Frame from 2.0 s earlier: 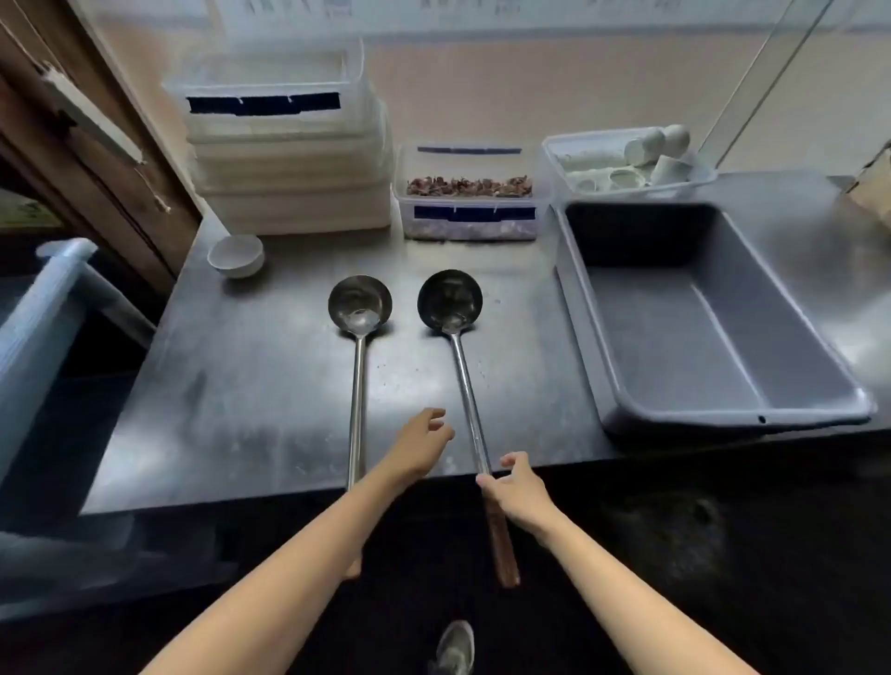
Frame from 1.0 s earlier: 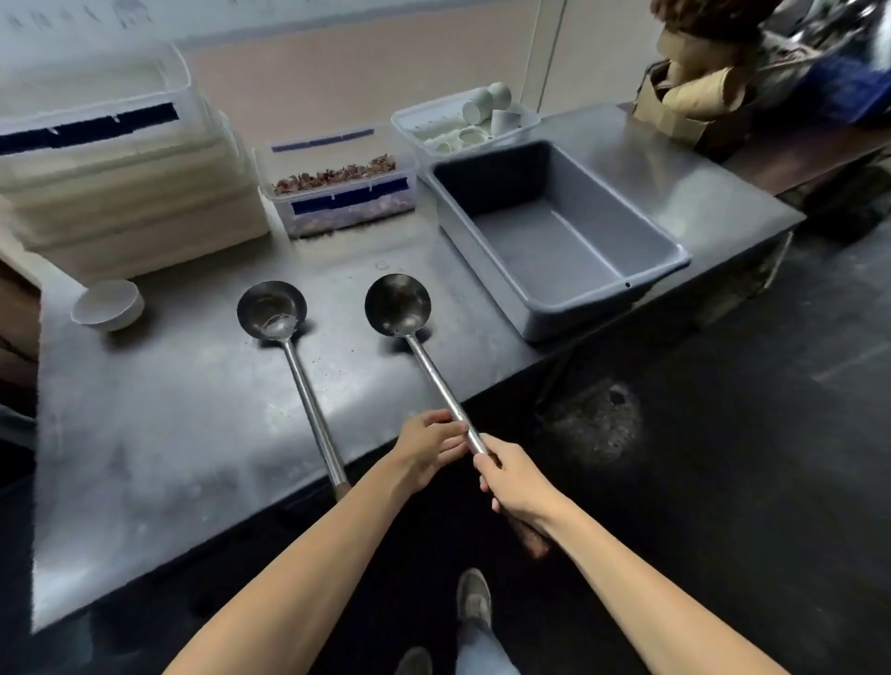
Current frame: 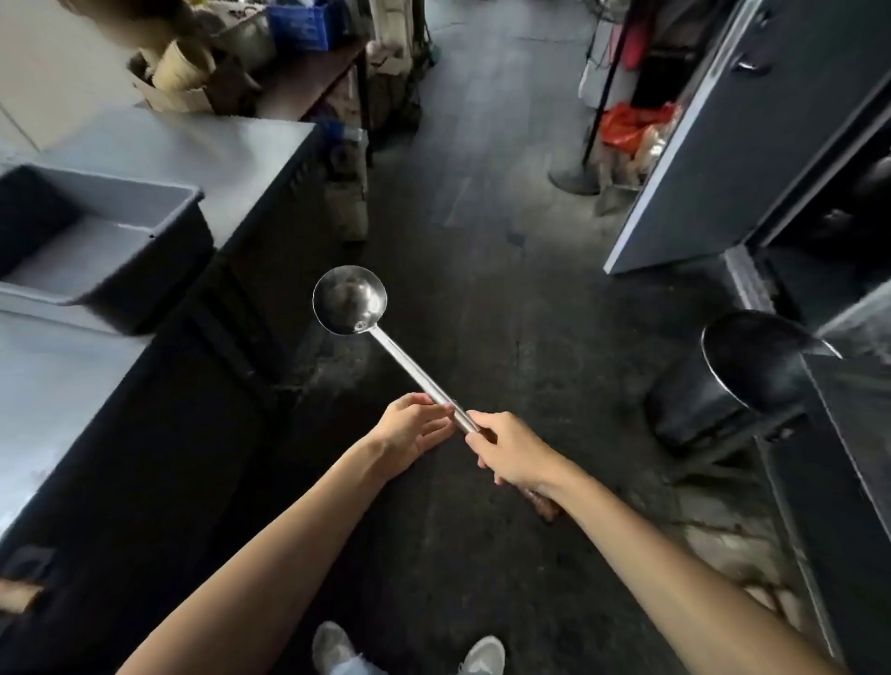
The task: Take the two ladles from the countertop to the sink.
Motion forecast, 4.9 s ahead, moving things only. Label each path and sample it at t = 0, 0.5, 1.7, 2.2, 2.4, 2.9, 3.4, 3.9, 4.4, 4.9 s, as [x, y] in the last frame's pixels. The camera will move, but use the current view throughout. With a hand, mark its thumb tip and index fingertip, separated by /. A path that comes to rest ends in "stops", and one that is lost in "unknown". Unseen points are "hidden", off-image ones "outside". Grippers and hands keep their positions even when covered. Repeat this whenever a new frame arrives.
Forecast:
steel ladle with dark wooden handle: [425, 381] [701, 387] outside outside outside outside outside outside stops
left hand: [452, 412]/[441, 401] [729, 426]/[719, 413] outside unknown
right hand: [473, 433]/[468, 422] [761, 455]/[756, 429] outside outside outside outside outside outside [748, 311]/[759, 260] [454, 341]/[438, 281]

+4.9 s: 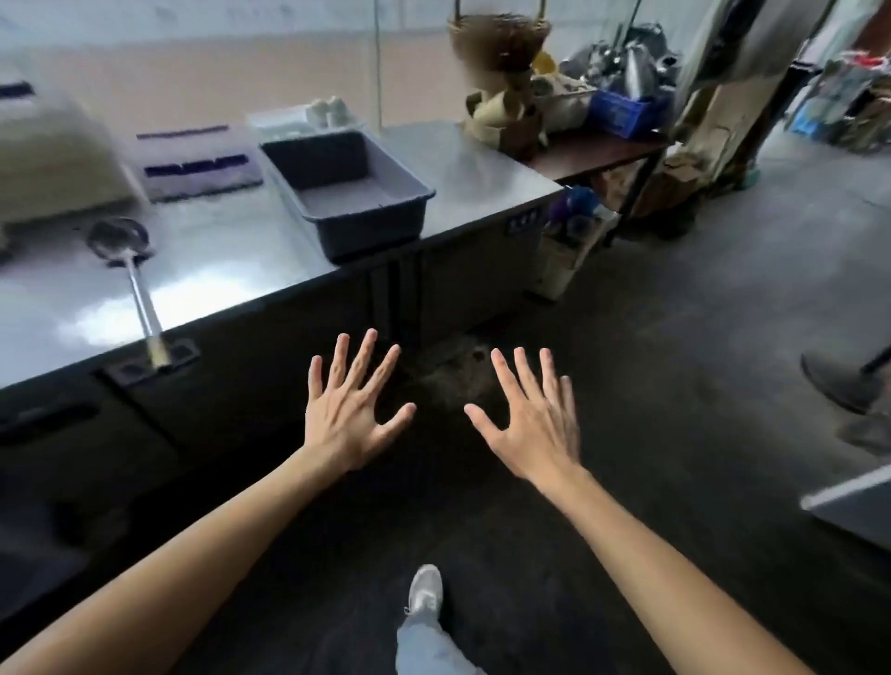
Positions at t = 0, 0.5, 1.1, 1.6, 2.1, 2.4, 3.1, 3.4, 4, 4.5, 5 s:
steel ladle with light wooden handle: [138, 290] [138, 290] [138, 290] [113, 287] [141, 282] [182, 302] [311, 509] outside outside hidden hidden
left hand: [410, 405]/[391, 345] [193, 309]/[159, 277] [84, 297]/[93, 300] [116, 299]/[111, 290] [148, 296]/[147, 292] [188, 317]/[195, 316] [318, 536]/[316, 530] outside outside unknown
right hand: [473, 403]/[502, 346] [268, 296]/[284, 260] [143, 309]/[158, 307] [114, 327]/[122, 320] [137, 317]/[146, 320] [163, 343]/[172, 344] [259, 597]/[274, 615] outside outside outside outside

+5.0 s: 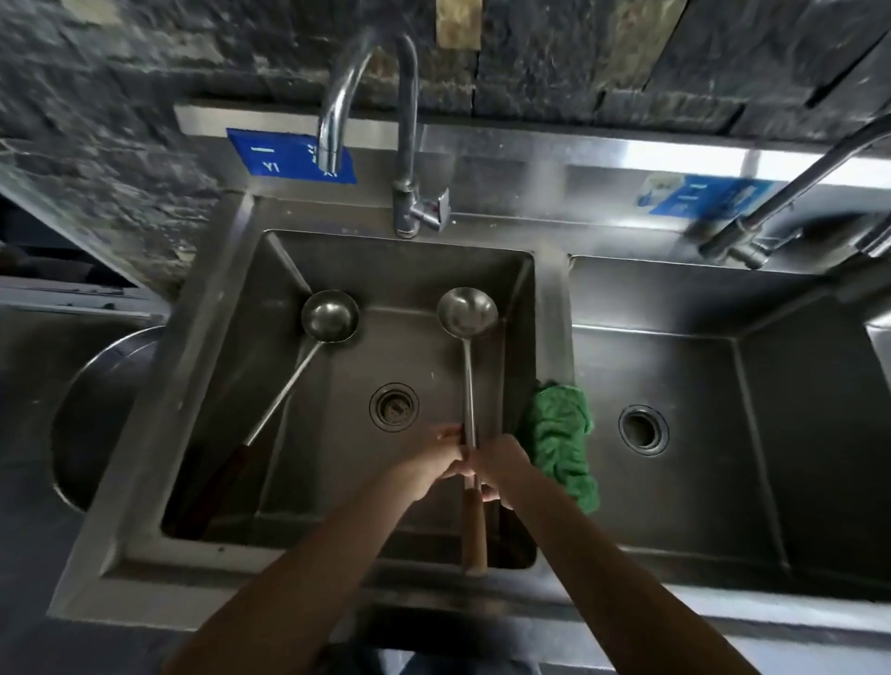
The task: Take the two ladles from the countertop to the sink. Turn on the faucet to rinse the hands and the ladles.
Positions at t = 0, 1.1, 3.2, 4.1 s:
steel ladle with light wooden handle: [471, 418] [480, 420] [471, 392] [471, 392]
left hand: [468, 453]/[475, 438] [473, 454]/[490, 442] [404, 196]/[409, 188] [406, 195]/[407, 182]
right hand: [456, 470]/[457, 469] [476, 465]/[487, 466] [443, 205]/[442, 210] [441, 205]/[440, 208]

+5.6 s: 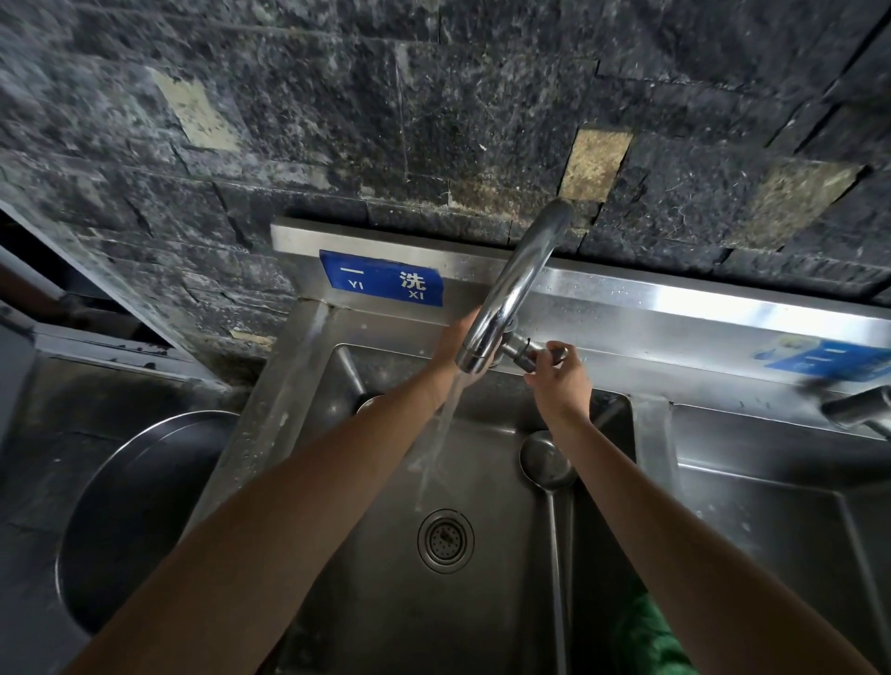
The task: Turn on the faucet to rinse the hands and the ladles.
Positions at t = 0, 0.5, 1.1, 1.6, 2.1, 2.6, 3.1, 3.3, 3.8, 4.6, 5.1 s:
steel ladle with dark wooden handle: [368, 404] [368, 404] [331, 530] [446, 573] [463, 499] [434, 459] [522, 537] [547, 556] [645, 592] [569, 607] [505, 567]
left hand: [489, 329]/[496, 313] [438, 438]/[446, 454] [336, 568]/[329, 567] [386, 539]/[393, 547] [432, 442]/[441, 448] [391, 392]/[389, 390] [413, 466]/[447, 480] [439, 494]/[464, 503] [437, 548]/[451, 500] [457, 494]/[448, 452] [432, 436]/[445, 458]
right hand: [540, 353]/[543, 350] [445, 451]/[427, 455] [342, 524]/[338, 541] [414, 519]/[420, 536] [439, 493]/[451, 519] [413, 474]/[436, 498] [438, 486]/[454, 521] [467, 499]/[471, 522] [508, 526]/[520, 543] [493, 532]/[505, 566] [464, 548]/[483, 558]

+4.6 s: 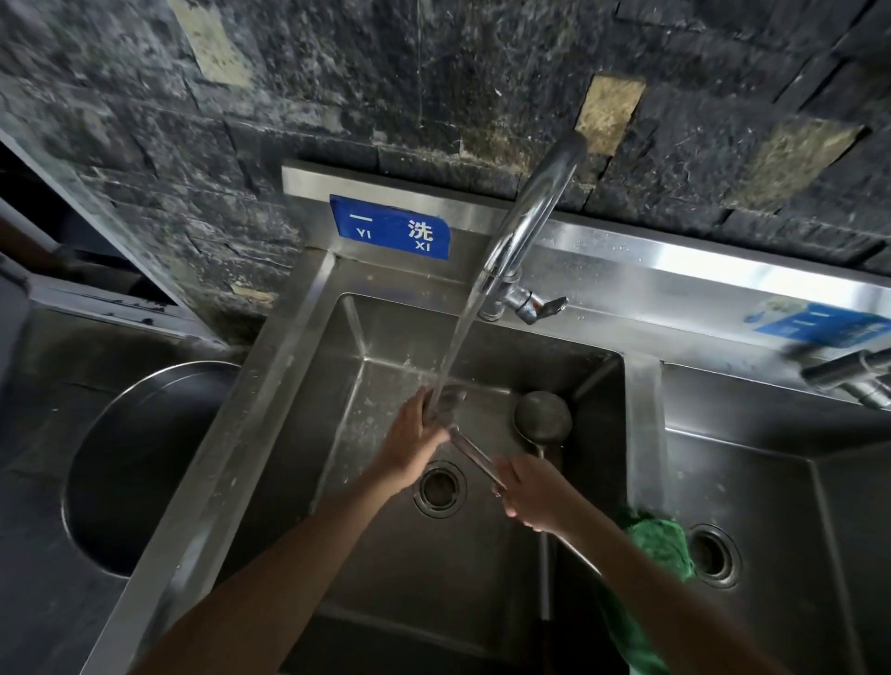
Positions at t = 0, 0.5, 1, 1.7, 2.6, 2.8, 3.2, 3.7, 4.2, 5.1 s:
steel ladle with dark wooden handle: [557, 533] [497, 498] [482, 478] [431, 406] [412, 399] [453, 445] [540, 532] [473, 472] [488, 534] [421, 538]
left hand: [457, 432]/[450, 395] [434, 378]/[446, 401] [385, 386]/[407, 402] [378, 321]/[392, 330] [409, 373]/[435, 393] [402, 391]/[406, 398] [420, 383]/[431, 408] [413, 378]/[419, 398] [460, 413]/[475, 416] [410, 446]/[399, 438]
right hand: [490, 465]/[500, 494] [463, 476]/[480, 487] [471, 478]/[487, 489] [417, 420]/[437, 438] [403, 398]/[409, 400] [446, 435]/[468, 457] [470, 486]/[496, 487] [459, 460]/[479, 472] [465, 441]/[456, 487] [408, 509]/[407, 528]

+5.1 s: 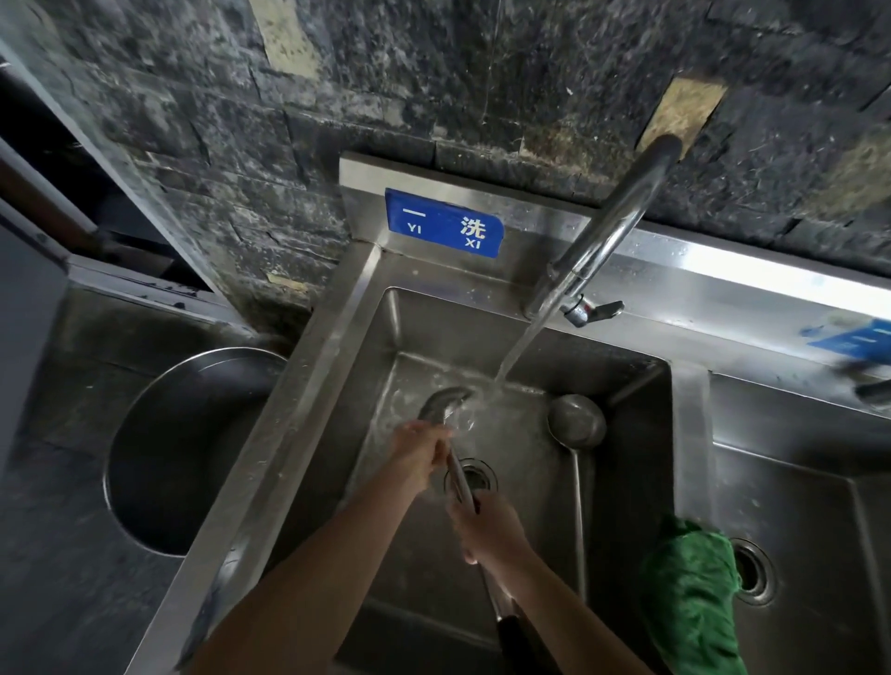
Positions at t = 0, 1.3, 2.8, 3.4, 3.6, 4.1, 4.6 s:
steel ladle with dark wooden handle: [477, 536] [360, 449] [370, 477] stops
steel ladle with light wooden handle: [579, 522] [579, 522] [569, 533] [566, 554] [562, 554] [563, 545] [556, 535]
left hand: [454, 443]/[442, 434] [381, 445]/[367, 447] [511, 427]/[512, 430] [523, 379]/[513, 397] [476, 384]/[480, 400] [486, 389]/[484, 398] [499, 378]/[491, 392]
right hand: [454, 506]/[453, 524] [385, 469]/[386, 478] [548, 532]/[559, 548] [550, 560]/[579, 603] [544, 550]/[575, 584] [555, 567]/[579, 564] [549, 540]/[565, 559]

